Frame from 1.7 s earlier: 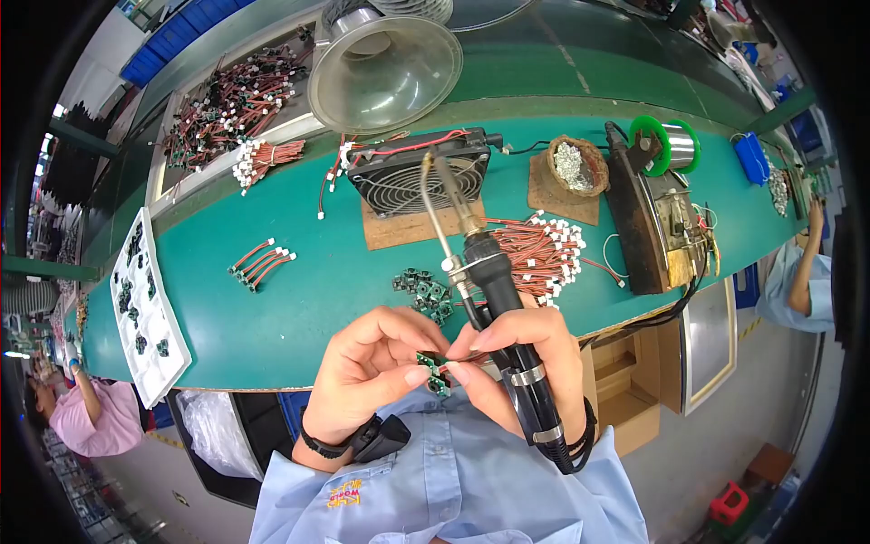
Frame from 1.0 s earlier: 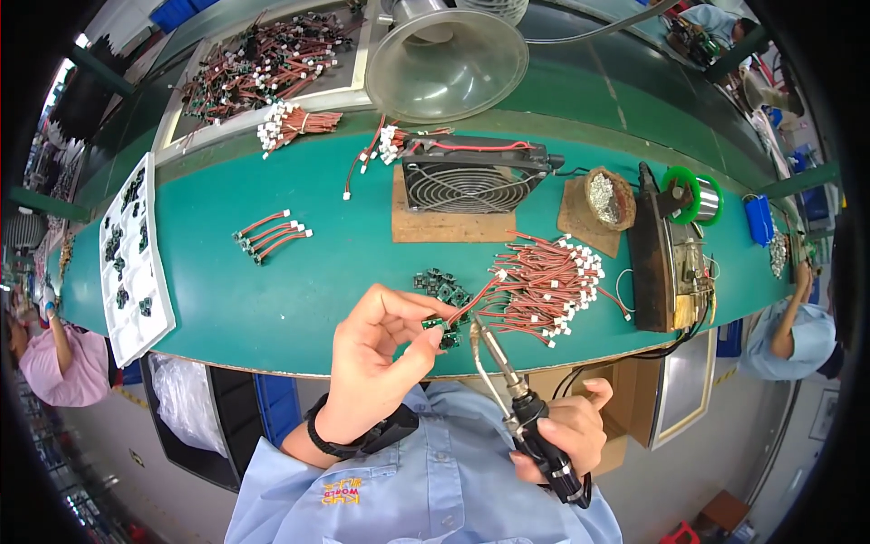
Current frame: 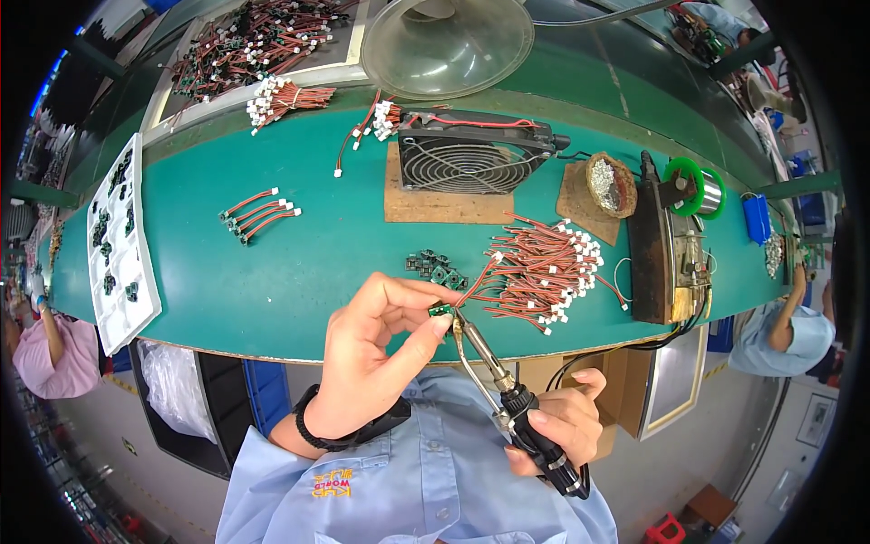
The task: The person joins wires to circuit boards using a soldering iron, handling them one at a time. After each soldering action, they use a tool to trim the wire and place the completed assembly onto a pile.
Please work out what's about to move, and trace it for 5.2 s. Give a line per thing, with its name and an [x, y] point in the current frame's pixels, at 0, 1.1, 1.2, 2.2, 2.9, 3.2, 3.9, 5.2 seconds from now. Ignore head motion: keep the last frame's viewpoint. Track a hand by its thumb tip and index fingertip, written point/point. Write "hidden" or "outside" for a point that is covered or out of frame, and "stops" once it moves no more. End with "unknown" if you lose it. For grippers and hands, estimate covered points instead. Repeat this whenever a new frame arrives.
black soldering iron: hidden [524, 406] [525, 406] [556, 323] [586, 295] [573, 301] [525, 301] [512, 306]
pair of small green circuit boards: [442, 313] [446, 315] [447, 315] [379, 311] [404, 319] [445, 330] [443, 350] [445, 354]
red-black wire with white plug: [477, 283] [482, 283] [483, 283] [409, 277] [438, 289] [477, 304] [475, 342] [464, 346]
red-black wire with white plug: hidden hidden hidden hidden hidden [523, 337] [487, 372] [487, 382]
left hand: [442, 325]/[430, 306] [442, 325]/[432, 312] [442, 325]/[432, 312] [371, 313]/[362, 300] [395, 323]/[386, 306] [436, 337]/[434, 313] [429, 339]/[446, 321] [432, 340]/[444, 326]

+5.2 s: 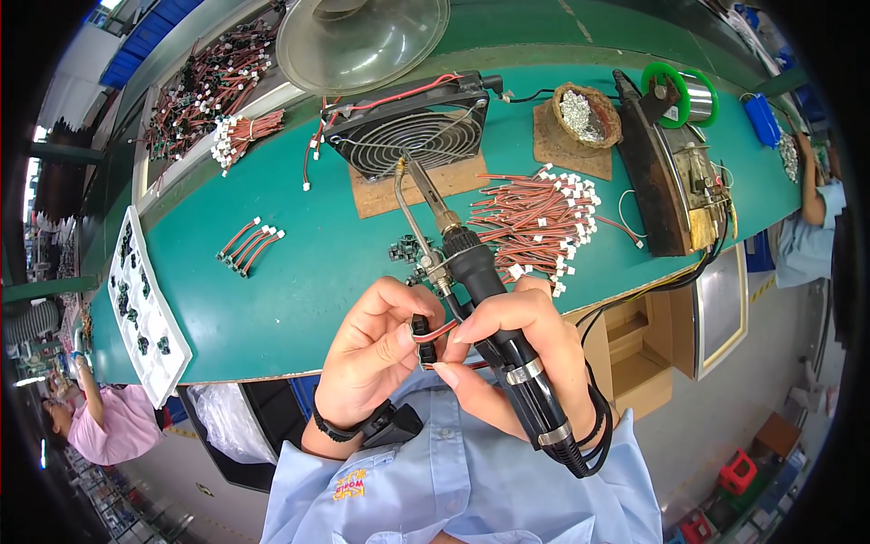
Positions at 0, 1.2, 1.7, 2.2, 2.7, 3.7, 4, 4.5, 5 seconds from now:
black soldering iron: [478, 276] [480, 269] [461, 275] [572, 263] [515, 382] [516, 378] [517, 380] [517, 386] [615, 364]
pair of small green circuit boards: [423, 341] [432, 339] [371, 307] [396, 299] [384, 285] [397, 292] [395, 291] [389, 294] [389, 302]
red-black wire with white plug: [442, 329] [445, 332] [426, 301] [410, 274] [383, 253] [389, 256] [387, 255] [387, 259] [413, 268]
red-black wire with white plug: [466, 364] [478, 358] [410, 298] [462, 291] [433, 263] [445, 264] [443, 263] [443, 266] [459, 297]
left hand: [403, 329]/[419, 312] [417, 329]/[424, 308] [374, 311]/[375, 275] [383, 299]/[390, 294] [378, 290]/[377, 292] [391, 303]/[384, 302] [394, 301]/[383, 302] [386, 301]/[380, 299] [370, 297]/[385, 305]
right hand: [443, 368]/[468, 331] [455, 363]/[469, 324] [424, 350]/[452, 317] [493, 363]/[558, 270] [503, 417]/[510, 394] [506, 416]/[511, 387] [507, 416]/[513, 391] [507, 428]/[517, 400] [587, 422]/[633, 361]

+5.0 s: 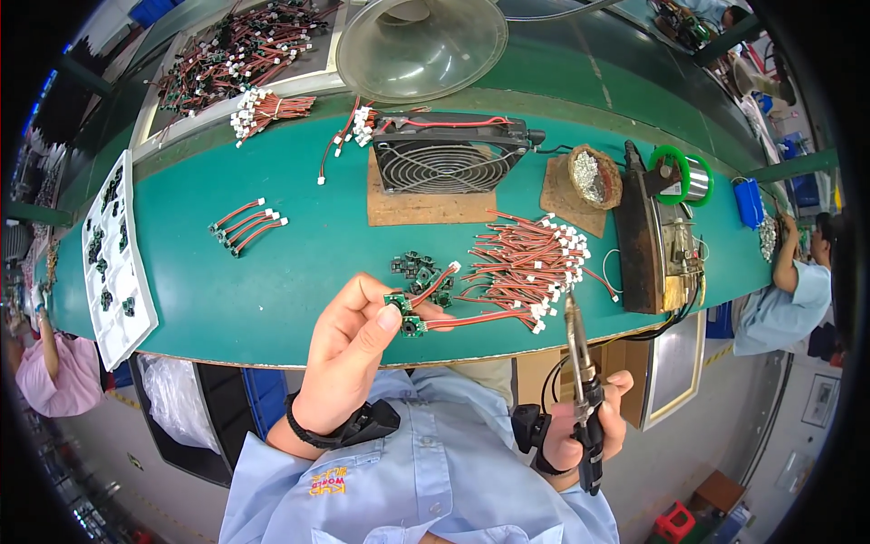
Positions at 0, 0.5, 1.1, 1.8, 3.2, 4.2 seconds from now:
black soldering iron: [589, 397] [602, 319] [508, 402] [509, 401] [513, 412] [532, 416]
red-black wire with white plug: [434, 286] [417, 276] [415, 269] [419, 268] [426, 269] [440, 281]
red-black wire with white plug: [472, 320] [467, 295] [469, 283] [472, 284] [476, 292] [486, 308]
left hand: [391, 305]/[398, 315] [395, 311]/[394, 312] [407, 315]/[398, 308] [412, 317]/[404, 309] [408, 319]/[402, 310] [406, 311]/[406, 316]
right hand: [558, 446]/[605, 396] [565, 341]/[605, 309] [488, 439]/[512, 411] [489, 439]/[512, 413] [494, 453]/[519, 421] [517, 471]/[545, 426]

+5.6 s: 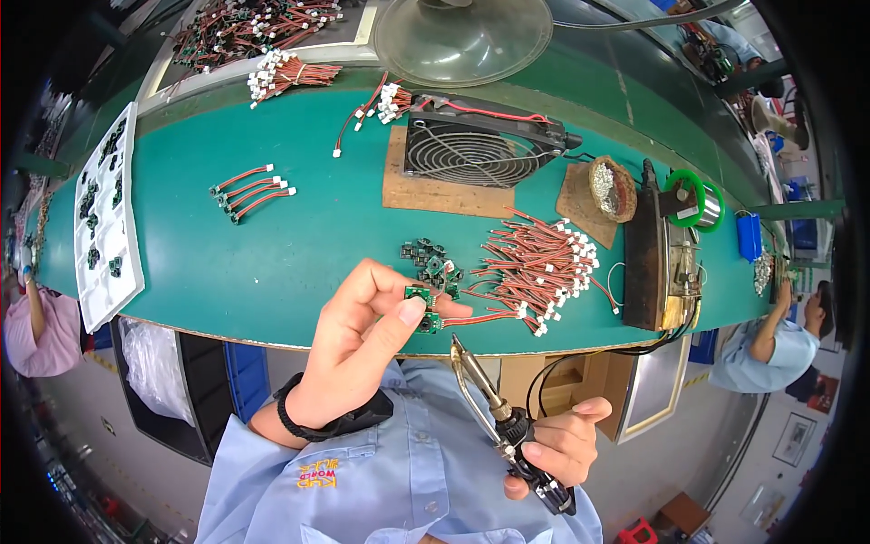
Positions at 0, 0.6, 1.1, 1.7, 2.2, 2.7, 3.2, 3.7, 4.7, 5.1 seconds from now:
black soldering iron: [514, 430] [578, 335] [521, 300] [536, 326] [545, 335] [554, 328] [561, 309] [557, 310] [526, 305] [520, 308]
pair of small green circuit boards: [423, 307] [291, 248] [245, 241] stops
red-black wire with white plug: [440, 286] [314, 225] [271, 220] stops
red-black wire with white plug: [481, 318] [344, 247] [277, 235] stops
pair of small green circuit boards: hidden hidden hidden hidden hidden [403, 287] [405, 299] [391, 307] [444, 372] [439, 375]
red-black wire with white plug: hidden hidden hidden [484, 361] [484, 358] [509, 344] [516, 344] [512, 350] [482, 376] [478, 382]
left hand: [415, 307]/[413, 305] [282, 253]/[288, 245] [266, 280]/[255, 264] [461, 362]/[460, 351] [457, 357]/[449, 349] [401, 301]/[387, 280] [405, 309]/[403, 287] [390, 317]/[390, 304] [433, 362]/[436, 342] [423, 370]/[434, 345]
right hand: [492, 478]/[518, 447] [548, 360]/[573, 349] [506, 329]/[503, 315] [476, 367]/[511, 353] [487, 363]/[514, 364] [505, 347]/[530, 348] [509, 346]/[545, 334] [499, 351]/[541, 332] [454, 376]/[510, 354] [448, 380]/[505, 362]

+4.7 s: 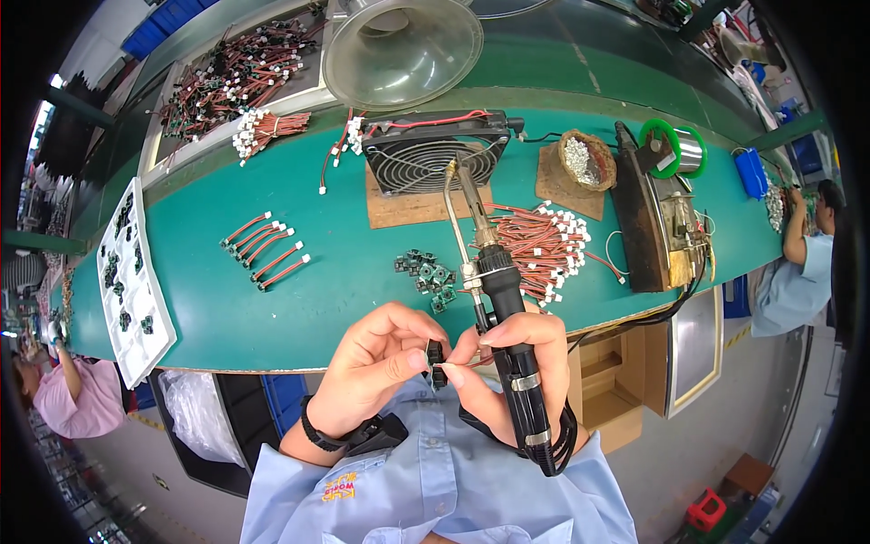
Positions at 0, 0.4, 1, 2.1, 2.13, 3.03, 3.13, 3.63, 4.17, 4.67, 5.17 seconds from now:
black soldering iron: [502, 288] [494, 292] [493, 288] [533, 278] [538, 276] [501, 389] [501, 389] [503, 387] [503, 391] [503, 395] [587, 322]
pair of small green circuit boards: [436, 364] [432, 368] [433, 365] [445, 359] [445, 353] [415, 299] [414, 300] [416, 300] [416, 300] [414, 300] [393, 310]
red-black wire with white plug: [472, 363] [467, 369] [470, 364] [484, 343] [483, 336] [436, 272] [436, 273] [436, 272] [436, 271] [435, 271] [427, 282]
left hand: [422, 356]/[426, 338] [414, 364]/[424, 342] [419, 361]/[426, 338] [436, 360]/[425, 340] [435, 356]/[423, 336] [407, 307]/[385, 305] [407, 307]/[385, 305] [409, 308]/[388, 306] [409, 309]/[389, 304] [407, 308]/[386, 304] [383, 303]/[370, 303]
right hand: [450, 368]/[491, 336] [443, 373]/[483, 344] [445, 371]/[482, 335] [466, 356]/[504, 313] [469, 348]/[508, 307] [484, 425]/[501, 397] [484, 425]/[501, 397] [485, 424]/[501, 395] [486, 429]/[501, 400] [487, 434]/[503, 405] [551, 336]/[592, 306]

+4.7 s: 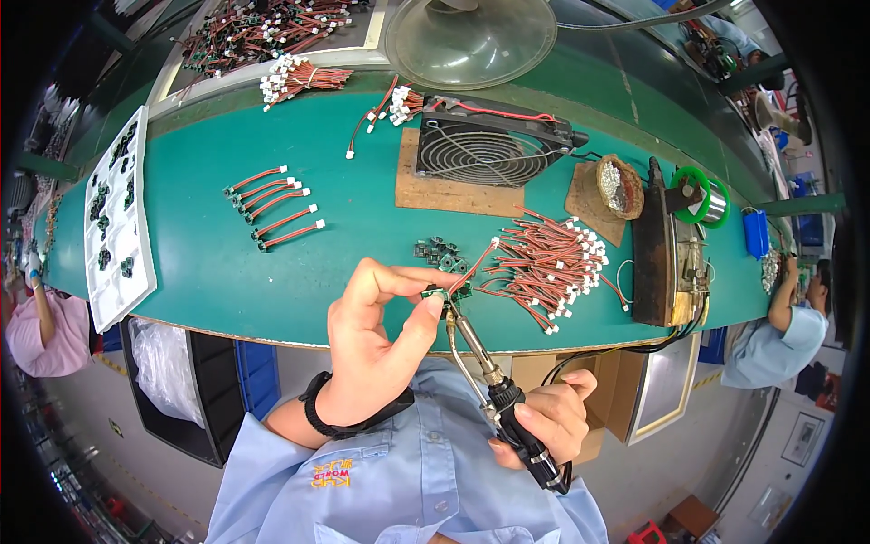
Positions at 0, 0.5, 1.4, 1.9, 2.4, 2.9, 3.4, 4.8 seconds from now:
black soldering iron: [508, 401] [595, 342] [504, 404] [502, 402] [583, 377] [512, 285] [566, 309] [566, 307]
pair of small green circuit boards: [446, 292] [420, 299] [429, 301] [430, 299] [436, 309] [396, 307] hidden [464, 330]
red-black wire with white plug: [473, 267] [461, 275] [464, 273] [468, 272] [478, 285] [430, 282] hidden [498, 324]
red-black wire with white plug: hidden hidden hidden hidden hidden hidden [508, 342] [507, 359]
left hand: [435, 299]/[415, 292] [411, 289]/[397, 287] [424, 300]/[407, 294] [426, 303]/[410, 294] [424, 300]/[412, 297] [388, 307]/[373, 287] [461, 351]/[470, 336] [460, 320]/[463, 298]
right hand: [484, 437]/[510, 412] [558, 350]/[602, 328] [479, 442]/[501, 420] [479, 439]/[499, 419] [545, 404]/[587, 379] [504, 311]/[502, 292] [503, 348]/[550, 336] [492, 361]/[551, 351]

